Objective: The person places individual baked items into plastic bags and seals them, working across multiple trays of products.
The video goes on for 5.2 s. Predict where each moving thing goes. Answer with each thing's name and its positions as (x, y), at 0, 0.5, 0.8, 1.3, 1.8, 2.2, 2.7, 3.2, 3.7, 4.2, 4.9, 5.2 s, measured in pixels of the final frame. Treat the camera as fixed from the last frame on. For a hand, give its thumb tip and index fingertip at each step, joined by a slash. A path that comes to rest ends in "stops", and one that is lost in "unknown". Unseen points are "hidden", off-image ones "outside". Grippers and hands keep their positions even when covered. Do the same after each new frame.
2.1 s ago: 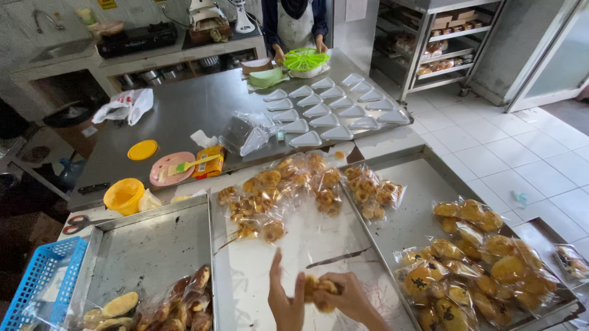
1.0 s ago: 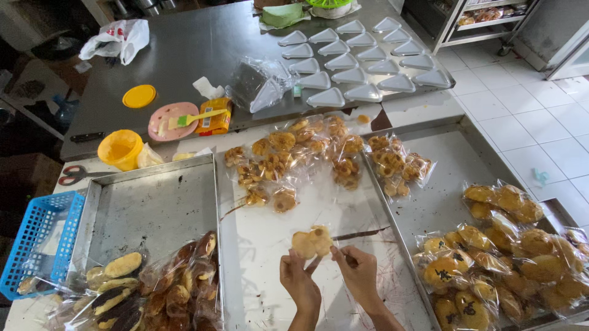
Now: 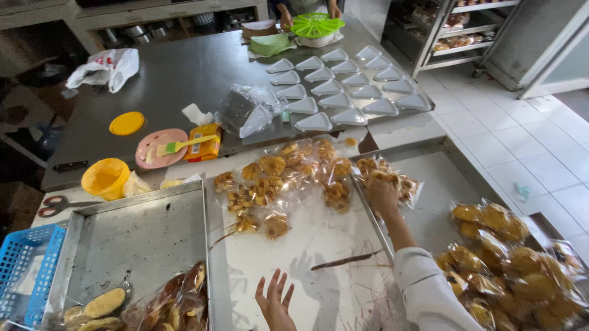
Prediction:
flower-shaped bun in clear bag: (380, 184) (367, 200) stops
flower-shaped bun with sausage slices in clear bag: (336, 193) (304, 271) (307, 283) (299, 294) (319, 304) (295, 292) (308, 295) (318, 278) (304, 275) (303, 296) (315, 288) (326, 292)
left hand: (271, 283)/(264, 279) (305, 272)/(283, 251) (293, 279)/(297, 263) (288, 276)/(294, 262) (306, 289)/(303, 272) (299, 276)/(283, 261) (281, 275)/(294, 270) (290, 283)/(300, 285) (270, 293)/(281, 291) (286, 277)/(295, 276) (283, 291)/(298, 271) (302, 290)/(311, 287)
right hand: (368, 182)/(370, 186) (319, 244)/(316, 250) (329, 263)/(324, 260) (301, 284)/(301, 268) (358, 230)/(352, 230) (311, 295)/(314, 264) (325, 283)/(319, 272) (334, 275)/(332, 272) (326, 278)/(327, 282) (313, 316)/(311, 304) (323, 276)/(323, 271) (337, 269)/(335, 262)

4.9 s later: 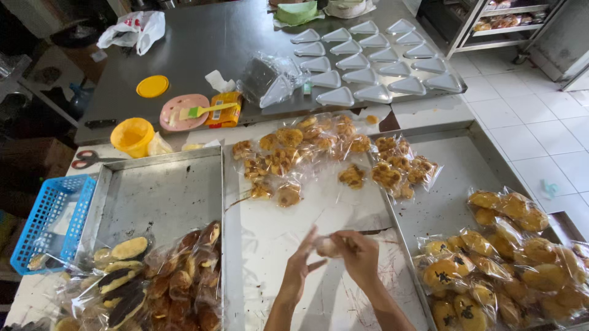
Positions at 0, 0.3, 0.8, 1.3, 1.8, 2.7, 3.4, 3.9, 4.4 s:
flower-shaped bun with sausage slices in clear bag: (327, 246) (337, 252) (331, 253) (333, 247) (319, 233) (312, 242) (435, 147) stops
lobed golden bun in clear bag: (352, 176) (352, 176) (352, 176) (352, 176) (352, 176) (352, 176) (352, 176) (345, 220) (343, 254)
left hand: (296, 247)/(312, 232) (313, 249)/(323, 248) (305, 246)/(315, 249) (294, 248)/(301, 247) (295, 245)/(306, 245) (291, 248)/(289, 244) (288, 249)/(287, 250) (333, 237)/(307, 202) (314, 237)/(326, 225)
right hand: (335, 238)/(335, 234) (349, 233)/(348, 227) (344, 234)/(342, 229) (342, 239)/(342, 237) (336, 237)/(336, 236) (331, 242)/(330, 244) (365, 170)/(384, 159) (348, 202)/(347, 209) (355, 221)/(353, 215)

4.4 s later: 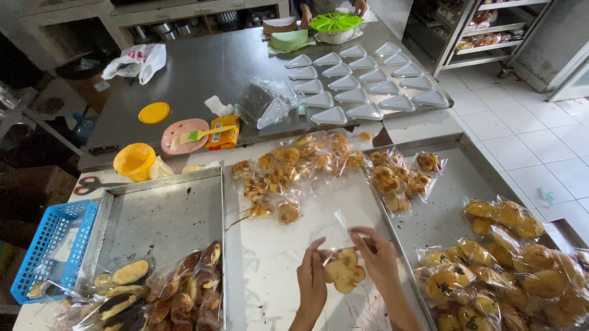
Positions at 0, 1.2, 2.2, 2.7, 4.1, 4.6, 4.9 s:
lobed golden bun in clear bag: (343, 269) (324, 278) (316, 254) (313, 269) (407, 199) (427, 194) (427, 194)
left hand: (315, 252)/(326, 240) (317, 258)/(317, 241) (307, 256)/(291, 241) (293, 248)/(302, 244) (289, 251)/(276, 246) (285, 258)/(278, 253) (287, 260)/(278, 254)
right hand: (354, 235)/(352, 229) (361, 232)/(358, 225) (318, 268)/(316, 261) (339, 249)/(332, 245) (386, 201)/(390, 205) (330, 170)/(342, 173) (313, 162)/(324, 161)

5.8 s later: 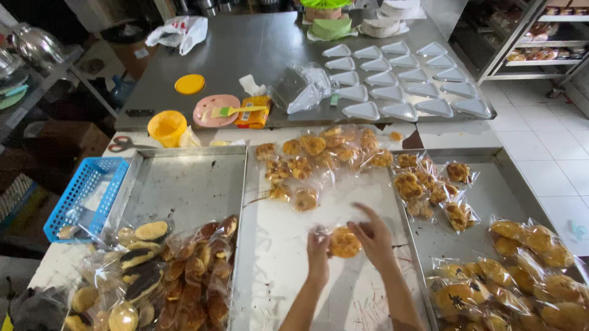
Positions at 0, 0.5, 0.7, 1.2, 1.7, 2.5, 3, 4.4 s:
round golden bun in clear bag: (344, 242) (360, 187) (365, 191) stops
pale flower-shaped bun in clear bag: (305, 199) (305, 199) (310, 196) (317, 224) (337, 239) (331, 255) (340, 254) (334, 262)
left hand: (332, 235)/(328, 227) (305, 233)/(298, 224) (303, 236)/(296, 226) (309, 212)/(307, 204) (324, 230)/(328, 213) (320, 237)/(321, 229) (332, 246)/(334, 233) (335, 261)/(319, 238)
right hand: (346, 227)/(348, 214) (333, 193)/(336, 191) (296, 186)/(296, 188) (318, 209)/(315, 203) (354, 229)/(359, 220) (408, 224)/(396, 221) (377, 227)/(357, 224) (334, 269)/(333, 250)

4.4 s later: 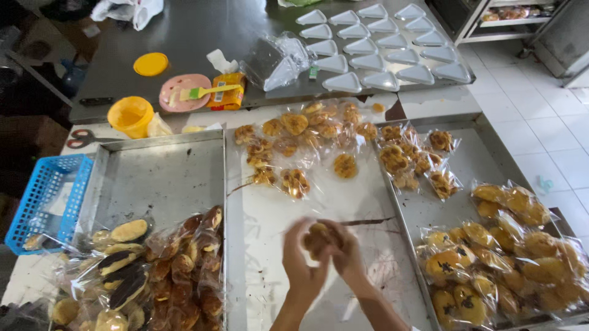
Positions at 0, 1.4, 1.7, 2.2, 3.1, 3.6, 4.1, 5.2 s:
flower-shaped bun with sausage slices in clear bag: (441, 141) (441, 141) (441, 141) (441, 141) (454, 138) (432, 160) stops
lobed golden bun in clear bag: (443, 184) (443, 184) (443, 184) (442, 176) (414, 201) stops
pale flower-shaped bun in clear bag: (320, 240) (342, 197) (398, 138) (399, 146) (399, 146) (399, 146) (399, 146) hidden
browned flower-shaped bun in clear bag: (294, 183) (294, 183) (294, 183) (294, 183) (296, 178) (311, 195) (324, 232) (318, 246)
left hand: (321, 239)/(302, 219) (307, 210)/(304, 204) (314, 215)/(306, 206) (308, 221)/(300, 213) (305, 201)/(309, 188) (300, 184)/(307, 182) (305, 221)/(308, 216) (290, 243)/(288, 235)
right hand: (321, 244)/(318, 225) (359, 204)/(355, 202) (385, 150)/(398, 140) (440, 169)/(444, 157) (466, 149)/(477, 153) (346, 194)/(345, 180) (344, 220)/(341, 213) (353, 244)/(347, 234)

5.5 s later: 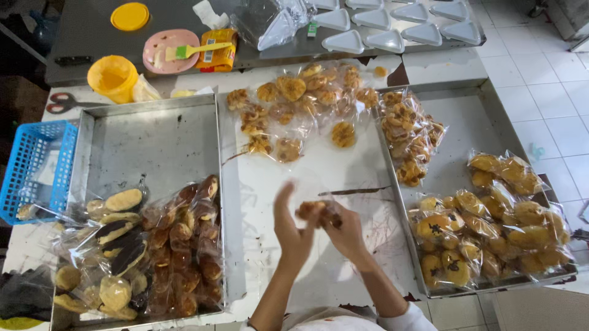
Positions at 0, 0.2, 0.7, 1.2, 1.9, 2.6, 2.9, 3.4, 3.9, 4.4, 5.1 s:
browned flower-shaped bun in clear bag: (318, 213) (322, 223) (319, 203) (311, 196) hidden hidden hidden hidden hidden hidden hidden
flower-shaped bun with brown topping in clear bag: (288, 149) (288, 149) (288, 149) (288, 149) (288, 149) (304, 198) (306, 202) (325, 228) (359, 207) (361, 202) (361, 202)
small golden pastry in clear bag: (259, 144) (259, 144) (259, 144) (259, 144) (259, 144) (313, 176) (320, 180) stops
left hand: (314, 208)/(296, 191) (305, 201)/(310, 196) (302, 207)/(304, 211) (292, 203)/(293, 211) (293, 196)/(291, 192) (270, 188)/(273, 164) (292, 193)/(297, 178) (320, 223)/(314, 196) (334, 241)/(318, 201) (344, 220)/(345, 207) (333, 227)/(332, 214)
right hand: (318, 218)/(315, 205) (327, 215)/(325, 203) (343, 204)/(336, 202) (334, 200)/(338, 202) (312, 138)/(322, 145) (314, 189)/(316, 190) (325, 186)/(331, 183) (362, 174)/(359, 172) (373, 186)/(368, 177) (378, 227)/(382, 227) (388, 222)/(401, 217)

